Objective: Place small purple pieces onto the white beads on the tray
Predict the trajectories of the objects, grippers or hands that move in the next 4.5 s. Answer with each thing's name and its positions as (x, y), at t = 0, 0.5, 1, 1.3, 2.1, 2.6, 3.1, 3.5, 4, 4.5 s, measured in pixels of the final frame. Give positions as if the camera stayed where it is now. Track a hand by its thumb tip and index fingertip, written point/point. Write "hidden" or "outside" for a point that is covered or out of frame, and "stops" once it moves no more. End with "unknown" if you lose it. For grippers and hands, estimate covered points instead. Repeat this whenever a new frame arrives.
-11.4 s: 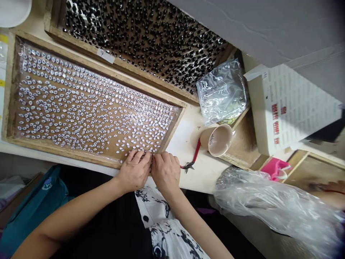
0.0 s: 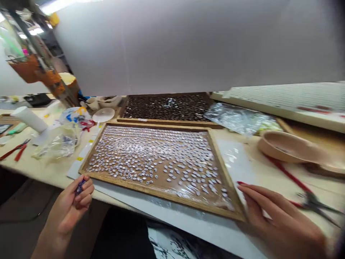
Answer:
handful of small purple pieces: (80, 186) (187, 195) (190, 212) (192, 205) (172, 169) (172, 173) (173, 177) stops
left hand: (85, 178)/(83, 179) (195, 186)/(200, 194) (205, 211)/(206, 211) (207, 202)/(207, 205) (185, 166)/(183, 168) (183, 167)/(183, 169) (182, 164)/(179, 171) (182, 167)/(180, 171) (184, 169)/(183, 172) (184, 169)/(183, 172)
right hand: (245, 195)/(234, 188) (245, 187)/(229, 184) (203, 202)/(196, 203) (219, 179)/(214, 180) (215, 165)/(208, 166) (199, 164)/(194, 165) (181, 169)/(177, 170) (192, 166)/(190, 170) (213, 159)/(212, 163) (213, 162)/(211, 167)

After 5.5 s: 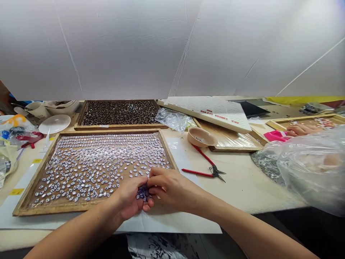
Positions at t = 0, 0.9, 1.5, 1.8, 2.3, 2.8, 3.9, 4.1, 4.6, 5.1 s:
handful of small purple pieces: (143, 193) (140, 185) (141, 185) (142, 186) (142, 187) (141, 186) (141, 209) (142, 211) (131, 209) (110, 224)
left hand: (149, 179)/(156, 187) (148, 174)/(148, 177) (147, 175)/(148, 177) (148, 175)/(148, 178) (148, 177)/(149, 179) (147, 177)/(149, 179) (144, 188)/(150, 193) (144, 188)/(154, 193) (127, 190)/(136, 194) (108, 205)/(120, 209)
right hand: (153, 189)/(152, 194) (150, 183)/(143, 181) (146, 148)/(144, 150) (146, 147)/(143, 150) (149, 149)/(142, 150) (148, 149)/(139, 150) (145, 212)/(141, 211) (146, 206)/(144, 213) (135, 200)/(131, 205) (131, 182)/(125, 188)

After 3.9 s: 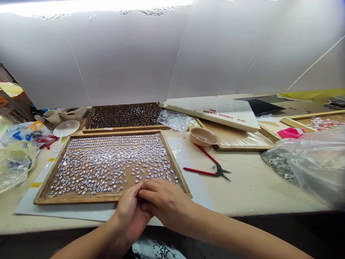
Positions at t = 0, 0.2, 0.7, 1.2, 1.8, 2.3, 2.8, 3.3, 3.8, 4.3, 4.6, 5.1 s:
handful of small purple pieces: (141, 201) (142, 202) (131, 200) (113, 212) (113, 215) (114, 217) stops
left hand: (145, 183)/(149, 187) (144, 183)/(152, 186) (129, 184)/(136, 187) (112, 196)/(122, 200) (115, 200)/(124, 203) (117, 202)/(125, 206) stops
right hand: (145, 204)/(141, 203) (146, 199)/(143, 204) (135, 192)/(131, 196) (133, 178)/(128, 183) (137, 185)/(132, 186) (136, 175)/(134, 180) (136, 178)/(132, 183) (135, 179)/(131, 184) (132, 180)/(131, 184) (133, 180)/(129, 185) (134, 181)/(131, 185) (132, 179)/(130, 181)

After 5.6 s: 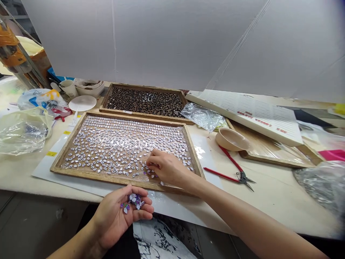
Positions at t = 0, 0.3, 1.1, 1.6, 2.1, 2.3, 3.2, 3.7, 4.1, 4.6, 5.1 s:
handful of small purple pieces: (133, 202) (133, 202) (136, 205) (137, 204) (134, 204) (134, 204) (134, 204) (134, 206) (137, 203) (147, 218) (160, 215)
left hand: (133, 185)/(146, 194) (133, 185)/(145, 194) (135, 188)/(149, 196) (136, 187)/(150, 195) (134, 187)/(147, 195) (134, 188)/(147, 196) (135, 188)/(148, 196) (134, 189)/(147, 196) (137, 187)/(150, 193) (152, 190)/(161, 200) (165, 188)/(184, 197)
right hand: (153, 164)/(148, 168) (158, 167)/(152, 171) (159, 172)/(160, 175) (153, 172)/(153, 176) (150, 173)/(148, 176) (150, 174)/(148, 177) (148, 170)/(148, 175) (147, 170)/(147, 174) (151, 174)/(147, 179) (157, 220)/(148, 216) (168, 214)/(167, 225)

